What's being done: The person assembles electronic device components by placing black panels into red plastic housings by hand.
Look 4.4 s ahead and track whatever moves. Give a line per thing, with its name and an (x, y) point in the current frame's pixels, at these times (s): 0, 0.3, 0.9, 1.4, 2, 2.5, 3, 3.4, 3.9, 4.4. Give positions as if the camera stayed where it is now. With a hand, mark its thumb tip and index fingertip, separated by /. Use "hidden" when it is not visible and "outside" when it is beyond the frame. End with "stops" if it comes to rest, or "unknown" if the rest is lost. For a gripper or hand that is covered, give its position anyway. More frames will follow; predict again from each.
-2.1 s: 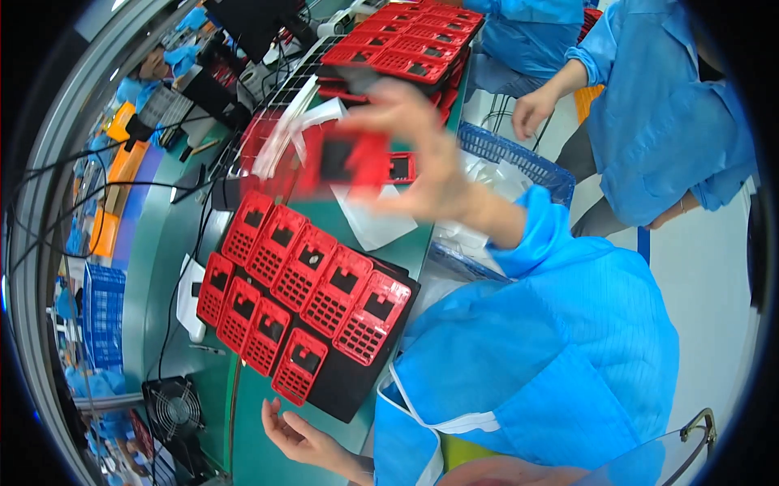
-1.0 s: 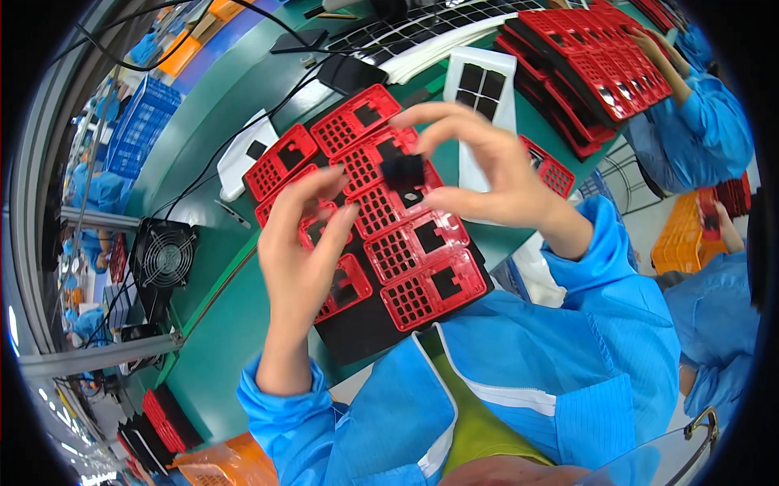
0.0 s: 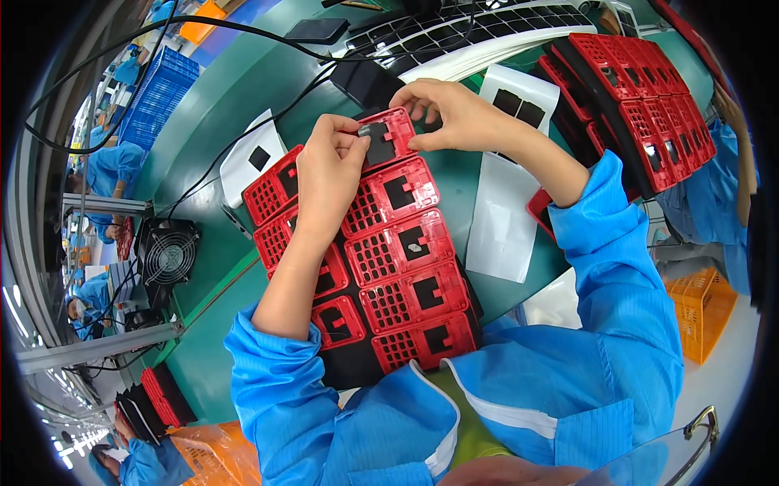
white backing sheet for black panels: (517, 107) (517, 107) (517, 107) (517, 107) (517, 107) (503, 121) (474, 147) (477, 134) (485, 128) (475, 141)
left hand: (365, 140)/(352, 130) (367, 137)/(355, 130) (370, 140)/(355, 131) (360, 169)/(353, 148) (349, 175)/(349, 156) (345, 171)/(344, 149) (393, 174)/(397, 159) (409, 161)/(411, 138) (437, 115)/(432, 98) (441, 130)/(454, 117)
right hand: (413, 146)/(395, 110) (412, 146)/(394, 110) (418, 143)/(394, 123) (416, 147)/(384, 128) (411, 155)/(378, 152) (492, 105)/(514, 54) (486, 144)/(510, 89) (500, 119)/(508, 77) (499, 165)/(496, 117) (482, 172)/(470, 143)

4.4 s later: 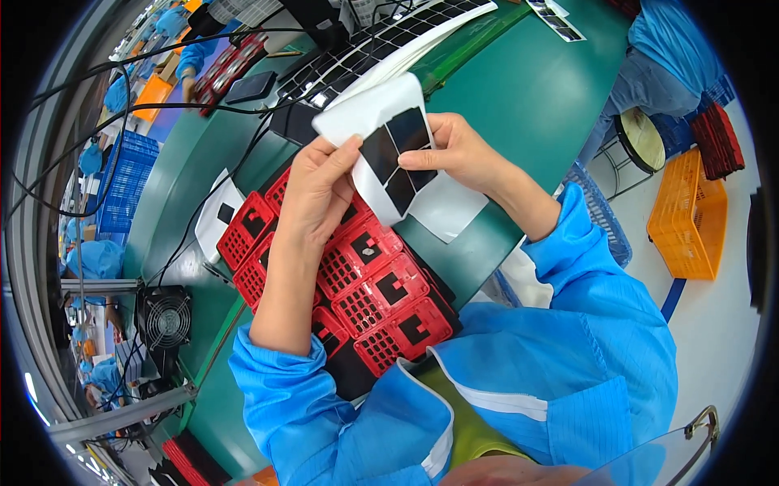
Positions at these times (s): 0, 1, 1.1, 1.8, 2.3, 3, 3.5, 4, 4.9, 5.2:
black square panel: (380, 152) (379, 159) (377, 151) (333, 178) (337, 209) stops
black square panel: (409, 129) hidden hidden (340, 136) (342, 140) (341, 151) (322, 168) (321, 198) (368, 249) (369, 248)
left hand: (354, 142)/(365, 128) (365, 171)/(363, 162) (359, 170)/(355, 161) (338, 198)/(325, 181) (331, 222)/(313, 201) (341, 218)/(322, 200) (340, 230)/(320, 207) (315, 224)/(301, 209) (361, 261)/(345, 239) (363, 259)/(346, 239)
right hand: (401, 165)/(386, 145) (395, 99)/(402, 87) (398, 99)/(407, 76) (353, 196)/(349, 127) (369, 200)/(350, 130) (374, 204)/(344, 139) (377, 205)/(323, 166) (377, 211)/(322, 190) (403, 246)/(374, 215) (402, 247)/(376, 215)

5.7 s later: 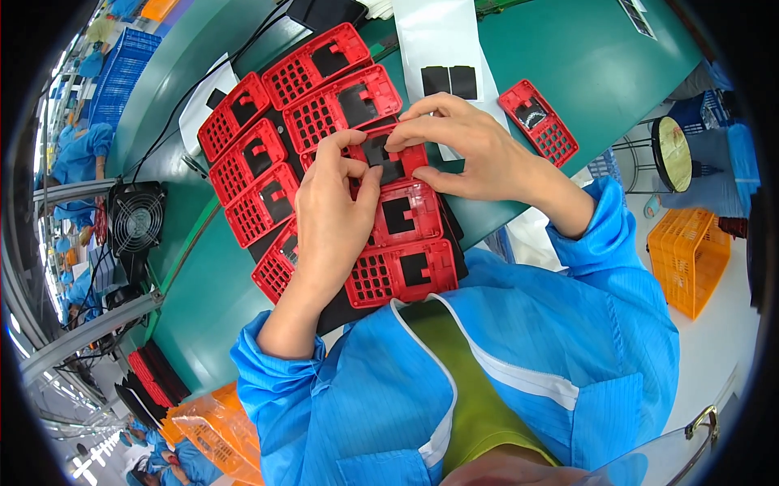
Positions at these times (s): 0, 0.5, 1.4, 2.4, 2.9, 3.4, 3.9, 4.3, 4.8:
white backing sheet for black panels: (439, 44) (439, 44) (407, 74) (410, 70) outside (610, 182) (571, 196) stops
empty white backing sheet: (484, 109) (484, 109) (484, 109) (484, 109) outside (601, 197) (640, 247) (640, 247) hidden
black square panel: (436, 81) (436, 81) (406, 130) (402, 153) (427, 219) (309, 216) (341, 262) (332, 259) (359, 244)
black square panel: (463, 81) (463, 81) (450, 120) hidden hidden hidden hidden hidden hidden
left hand: (372, 176)/(357, 141) (334, 195)/(316, 159) (388, 98)/(383, 79) (381, 144)/(378, 137) (392, 238)/(396, 227) (279, 237)/(273, 221) (360, 244)/(360, 238) (351, 237)/(284, 179) (348, 251)/(339, 247)
right hand: (424, 167)/(396, 142) (412, 170)/(360, 159) (449, 126)/(425, 91) (428, 145)/(419, 70) outside (600, 214)/(610, 213) (401, 249)/(400, 220) (383, 239)/(370, 192) (392, 259)/(395, 170)

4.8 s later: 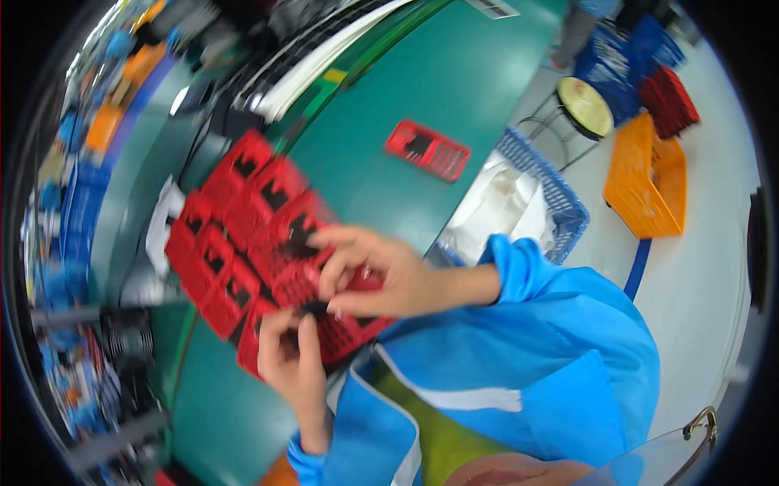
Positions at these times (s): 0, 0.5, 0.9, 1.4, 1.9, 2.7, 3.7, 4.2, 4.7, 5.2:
red plastic housing: (353, 330) (353, 330) (353, 330) (353, 330) (353, 330) (353, 330) (355, 321) (345, 318) (348, 311) (344, 318)
black square panel: (313, 311) (319, 289) (333, 279) (337, 277) (335, 278) (339, 283) (315, 276) stops
black square panel: hidden (330, 201) (322, 217) (322, 220) (310, 240) (295, 281) (343, 319) (347, 313) (348, 313) (354, 314)
left hand: (306, 320)/(297, 318) (312, 303)/(291, 284) (322, 289)/(307, 278) (326, 286)/(311, 276) (331, 289)/(311, 277) (323, 317)/(312, 302) (328, 325)/(308, 306) (332, 318)/(320, 310) (335, 323)/(323, 311) (340, 319)/(328, 309)
right hand: (336, 310)/(309, 238) (367, 258)/(339, 193) (370, 267)/(330, 212) (369, 269)/(330, 219) (371, 267)/(320, 245) (361, 272)/(303, 278) (397, 313)/(361, 277) (393, 314)/(375, 288) (393, 314)/(366, 286) (391, 315)/(365, 287)

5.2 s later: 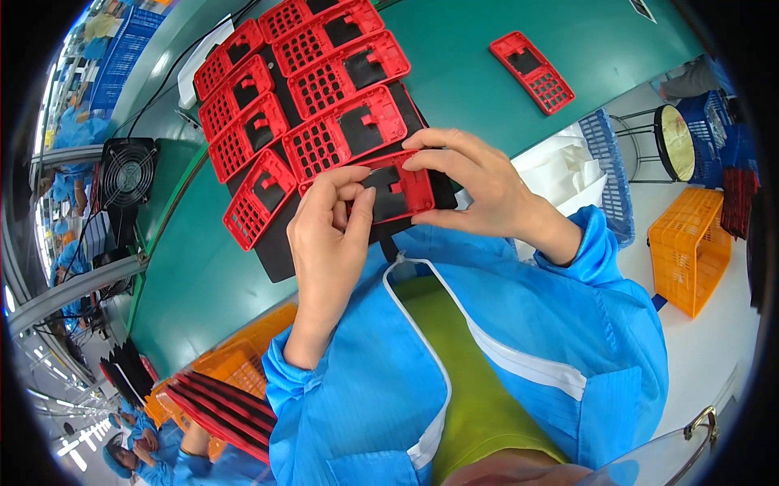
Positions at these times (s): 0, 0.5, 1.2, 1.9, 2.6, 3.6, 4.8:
red plastic housing: (532, 73) (532, 73) (532, 73) (532, 73) (256, 37) (250, 91) (244, 117)
black square panel: hidden hidden hidden (525, 61) (235, 32) (236, 77) (232, 102)
left hand: (365, 195)/(357, 177) (369, 193)/(357, 175) (359, 212)/(341, 181) (246, 229)/(222, 208) (268, 106)/(254, 71) (241, 107)/(238, 83) (223, 99)/(227, 90)
right hand: (424, 214)/(413, 166) (422, 213)/(411, 171) (426, 211)/(402, 183) (527, 88)/(565, 39) (294, 79)/outside (247, 97)/(243, 54) (250, 106)/(240, 58)

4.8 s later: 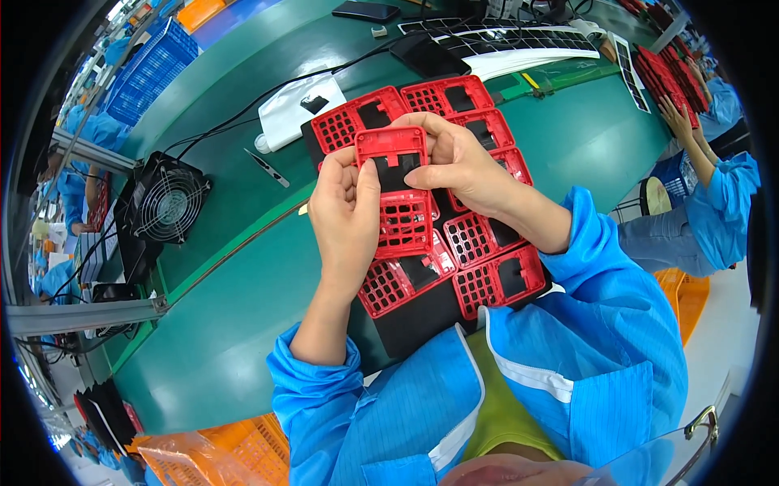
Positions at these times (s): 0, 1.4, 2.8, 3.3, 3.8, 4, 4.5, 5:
red plastic housing: (396, 191) (424, 176) (417, 192) (416, 195) (426, 199) stops
black square panel: (396, 173) (342, 131) (370, 143) (365, 135) (425, 184) (460, 167) (618, 213) hidden
left hand: (371, 163)/(371, 154) (369, 172)/(324, 135) (390, 183)/(351, 147) (385, 180)/(359, 137) (406, 209)/(409, 175) (404, 195)/(387, 132) (303, 169)/(299, 149) (284, 171)/(283, 153)
right hand: (407, 182)/(388, 126) (430, 121)/(417, 136) (420, 142)/(410, 147) (431, 151)/(433, 128) (434, 189)/(437, 172) (463, 177)/(467, 164) (616, 214)/(618, 213) (572, 256)/(575, 256)

